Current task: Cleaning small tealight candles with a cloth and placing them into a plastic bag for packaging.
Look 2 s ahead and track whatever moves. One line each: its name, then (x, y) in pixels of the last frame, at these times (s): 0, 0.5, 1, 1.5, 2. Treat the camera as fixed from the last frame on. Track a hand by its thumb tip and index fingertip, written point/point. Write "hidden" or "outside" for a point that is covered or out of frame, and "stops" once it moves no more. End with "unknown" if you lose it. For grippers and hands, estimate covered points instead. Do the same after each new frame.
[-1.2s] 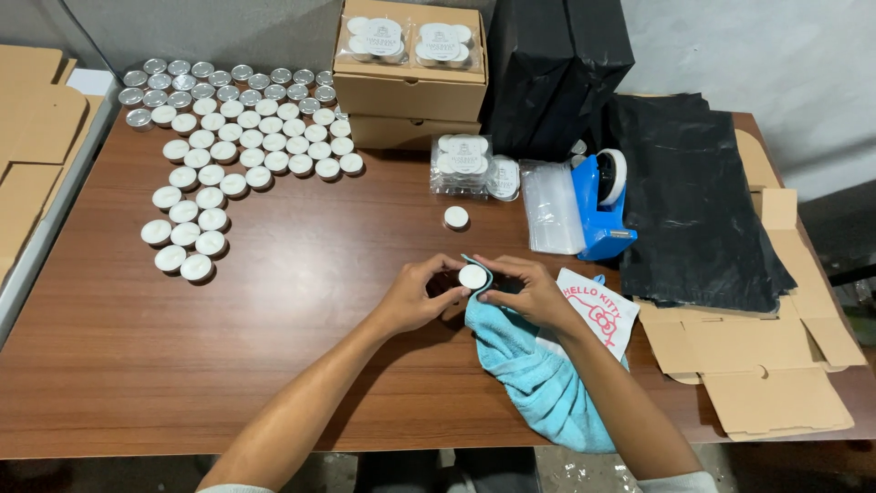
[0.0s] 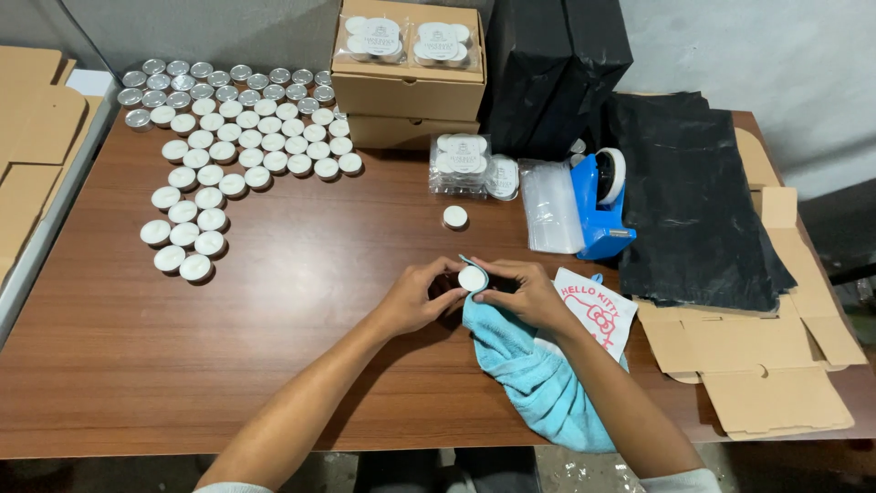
white tealight candle: (472, 278) (469, 274) (469, 271) (468, 271) (432, 245)
left hand: (466, 294)/(463, 275) (463, 288)/(465, 269) (464, 286)/(466, 254) (462, 283)/(460, 264) (431, 265)/(420, 259)

